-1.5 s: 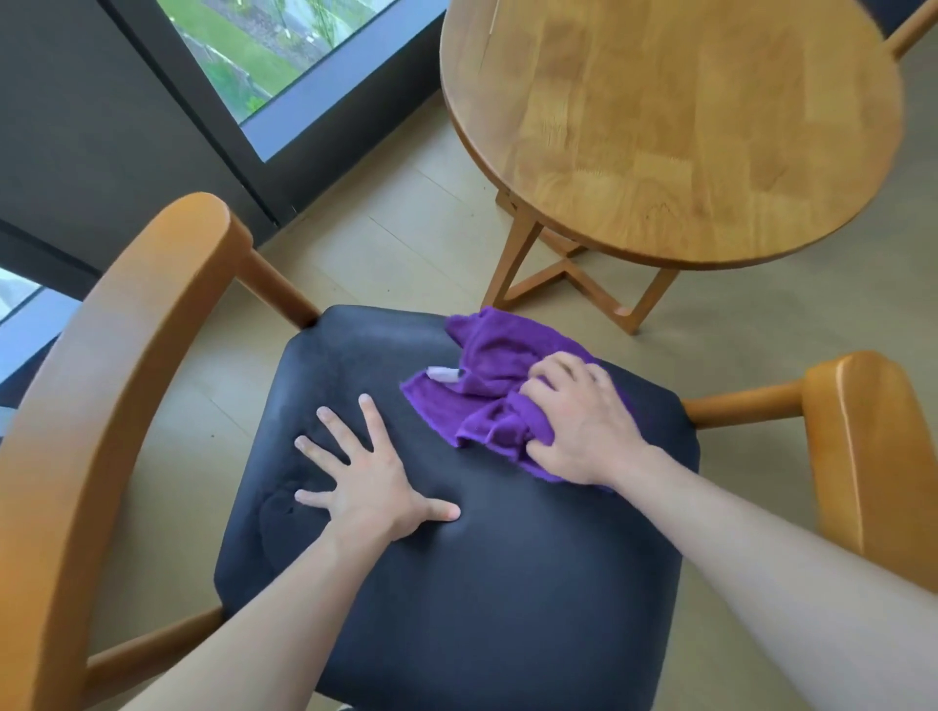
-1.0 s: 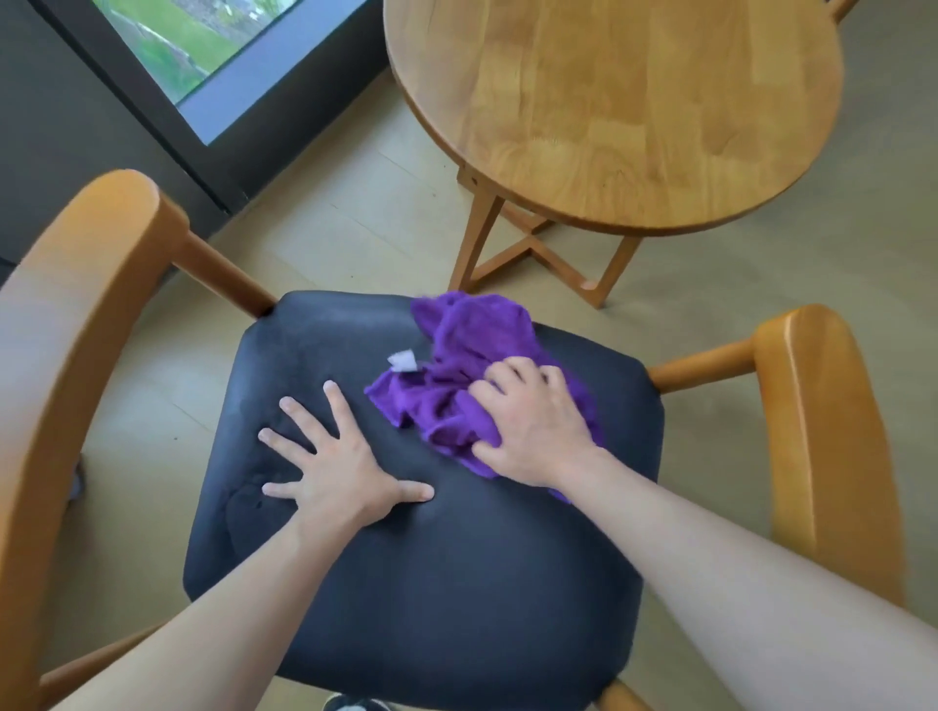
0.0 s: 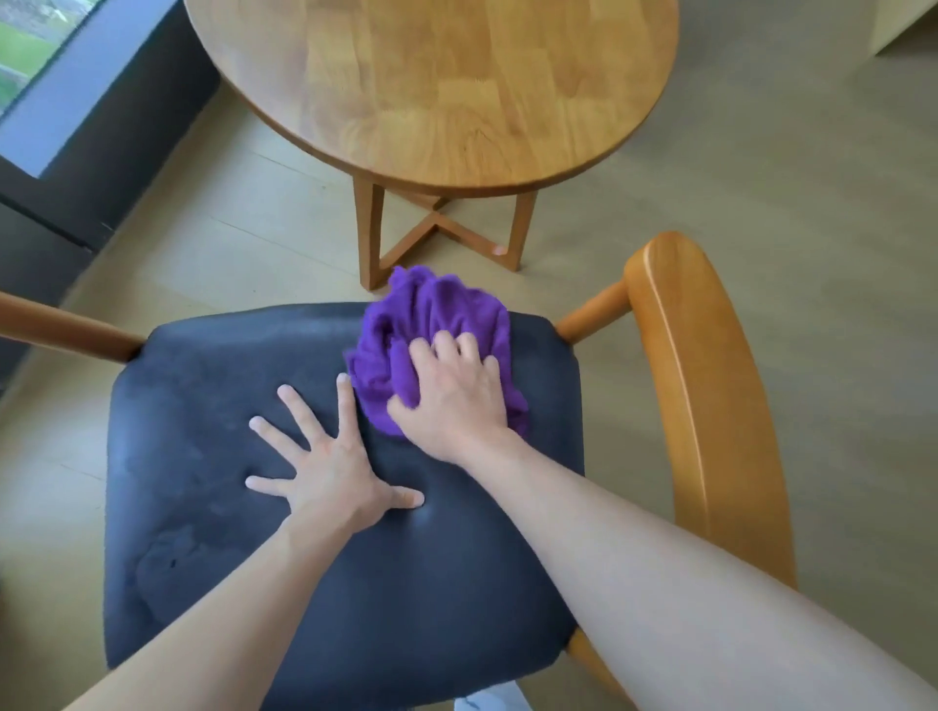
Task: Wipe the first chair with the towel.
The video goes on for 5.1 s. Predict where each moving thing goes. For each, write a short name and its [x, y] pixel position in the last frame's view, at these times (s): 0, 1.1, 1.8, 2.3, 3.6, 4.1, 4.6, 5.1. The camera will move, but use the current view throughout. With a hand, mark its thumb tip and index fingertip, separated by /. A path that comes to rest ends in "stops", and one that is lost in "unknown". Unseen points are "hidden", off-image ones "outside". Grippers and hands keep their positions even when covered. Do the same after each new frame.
purple towel: [434, 344] [521, 432] [526, 493] [522, 556] [496, 573] [386, 560] [322, 524] [304, 549]
left hand: [433, 499]/[344, 371] [428, 498]/[406, 396] [469, 563]/[437, 425] [462, 559]/[430, 444] [360, 645]/[359, 525] [303, 674]/[257, 524] [311, 656]/[249, 535] [269, 640]/[203, 523]
right hand: [395, 398]/[421, 370] [493, 443]/[525, 432] [503, 511]/[535, 493] [496, 575]/[532, 558] [484, 571]/[523, 551] [363, 633]/[379, 572] [297, 615]/[316, 556] [273, 642]/[273, 588]

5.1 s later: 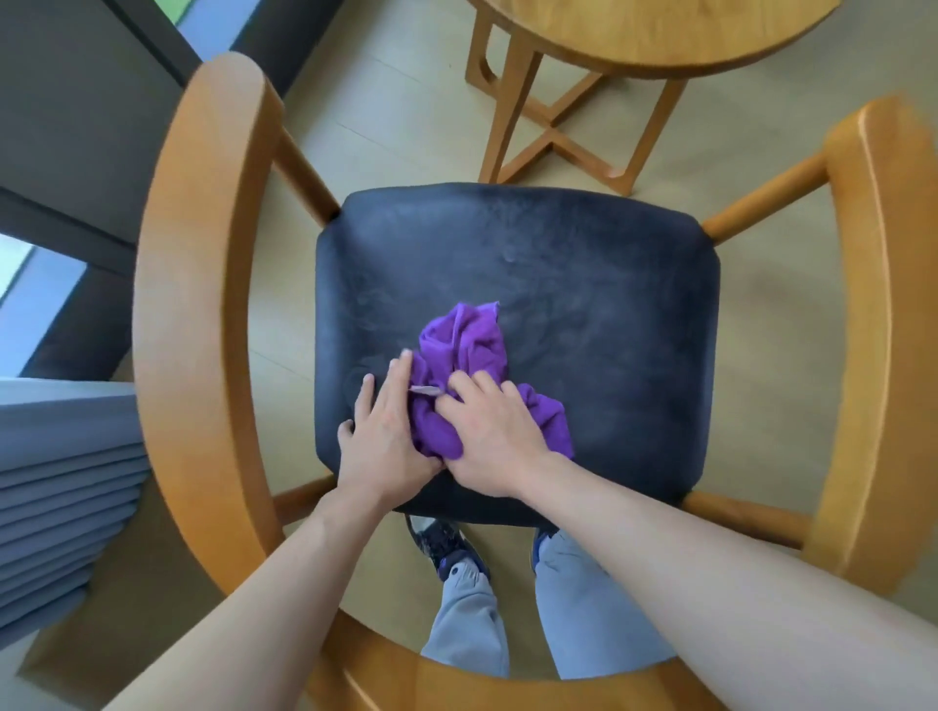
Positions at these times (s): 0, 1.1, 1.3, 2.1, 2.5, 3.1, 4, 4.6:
purple towel: [472, 384] [576, 412] [468, 431] [446, 433] [379, 411] [401, 433] [530, 455] [603, 418]
left hand: [445, 447]/[401, 349] [580, 479]/[547, 416] [511, 491]/[415, 413] [433, 550]/[416, 538] [446, 552]/[430, 533] [449, 547]/[437, 536] [720, 627]/[733, 628] [748, 576]/[727, 572]
right hand: [449, 448]/[446, 411] [593, 441]/[575, 419] [502, 437]/[490, 409] [510, 513]/[450, 498] [412, 461]/[360, 433] [407, 496]/[371, 470] [600, 513]/[555, 531] [666, 497]/[637, 489]

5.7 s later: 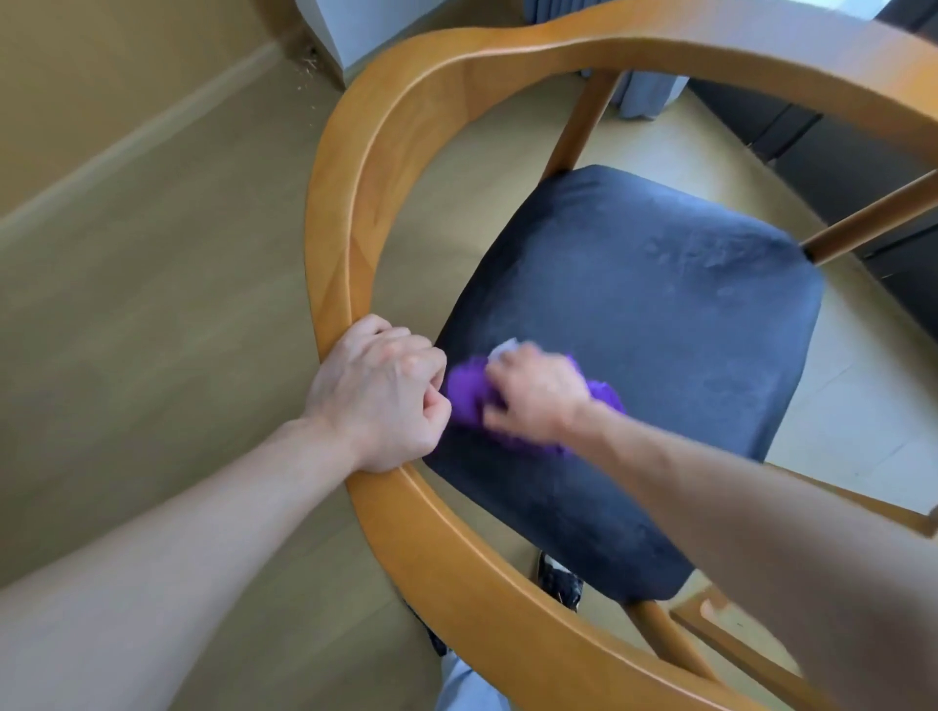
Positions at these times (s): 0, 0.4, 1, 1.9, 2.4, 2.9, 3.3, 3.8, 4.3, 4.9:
purple towel: [516, 393] [531, 379] [517, 426] [544, 402] [574, 365] [575, 340] [548, 305] [492, 367] [507, 360] [492, 382]
right hand: [487, 403]/[504, 378] [478, 401]/[505, 396] [460, 475]/[478, 453] [506, 415]/[527, 419] [550, 375]/[570, 388] [562, 343]/[575, 360] [536, 272]/[557, 266] [480, 356]/[502, 343] [454, 384]/[477, 369] [467, 404]/[493, 389]

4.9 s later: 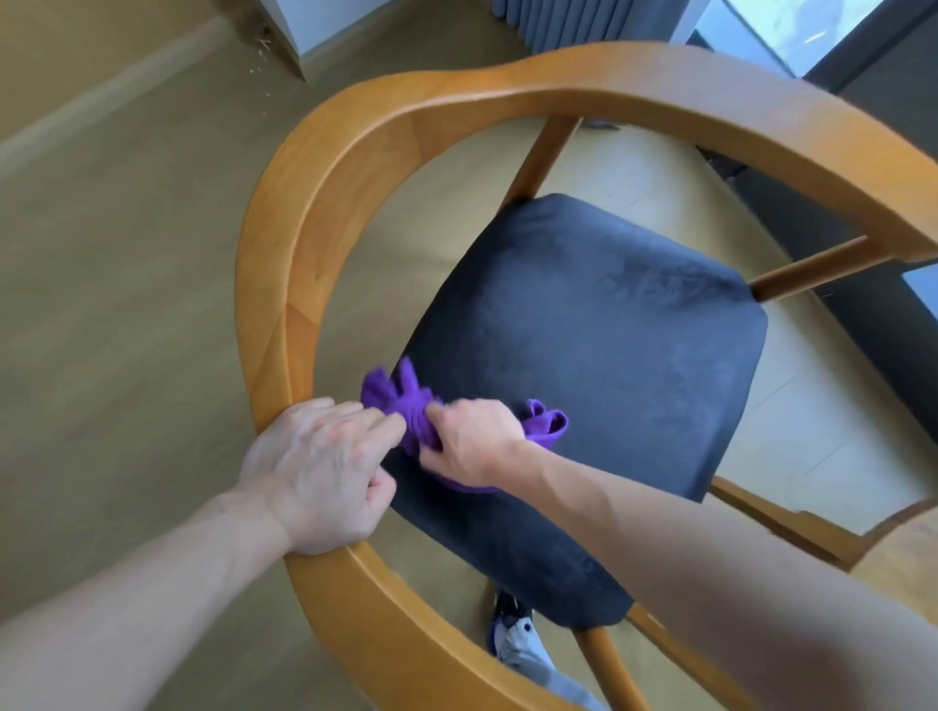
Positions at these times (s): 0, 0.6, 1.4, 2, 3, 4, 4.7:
purple towel: [447, 422] [467, 479] [503, 527] [468, 447] [653, 350] [588, 244] [613, 275]
left hand: [367, 467]/[369, 465] [371, 463]/[371, 459] [372, 460]/[377, 449] [370, 463]/[376, 448] [371, 476]/[376, 467] [491, 389]/[568, 282] [499, 381]/[571, 286]
right hand: [422, 445]/[448, 429] [414, 515]/[431, 495] [503, 574]/[508, 545] [439, 461]/[443, 440] [667, 327]/[677, 318] [592, 222]/[589, 206] [613, 282]/[621, 251]

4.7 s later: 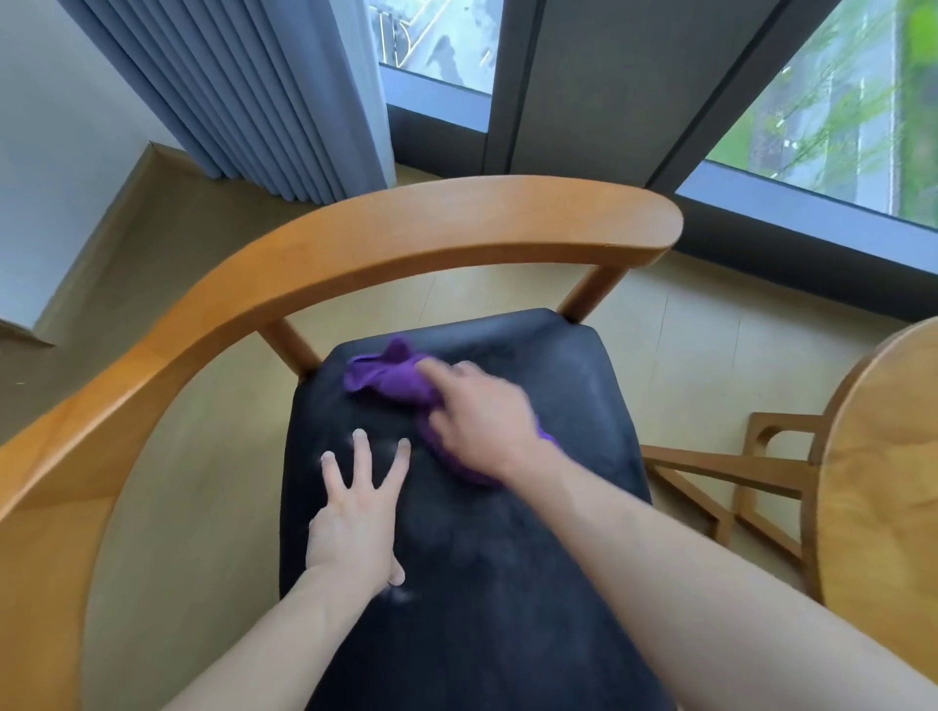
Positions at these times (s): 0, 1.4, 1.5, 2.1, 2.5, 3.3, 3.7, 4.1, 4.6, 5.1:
purple towel: [432, 403] hidden hidden outside [2, 607] outside outside outside outside hidden

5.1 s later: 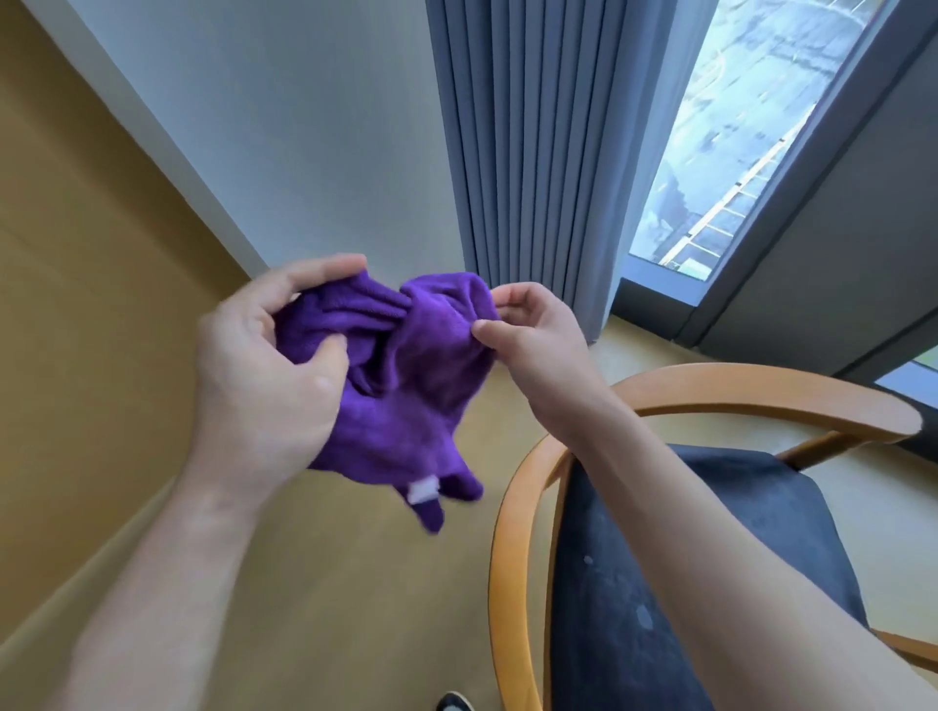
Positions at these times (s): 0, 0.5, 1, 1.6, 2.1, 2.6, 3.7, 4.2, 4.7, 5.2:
purple towel: [399, 381] [544, 504] [547, 517] [517, 541] [490, 603] [490, 635] outside outside [536, 525] [629, 397]
left hand: [334, 342]/[363, 263] [504, 488]/[485, 463] [520, 460]/[539, 473] [524, 472]/[527, 449] [479, 599]/[495, 576] [477, 620]/[482, 593] outside outside [532, 457]/[544, 463] [644, 352]/[642, 367]
right hand: [474, 335]/[483, 311] [569, 498]/[562, 476] [591, 497]/[584, 518] [526, 519]/[537, 470] [501, 592]/[513, 517] [495, 597]/[479, 526] outside outside [543, 455]/[525, 452] [657, 359]/[652, 360]

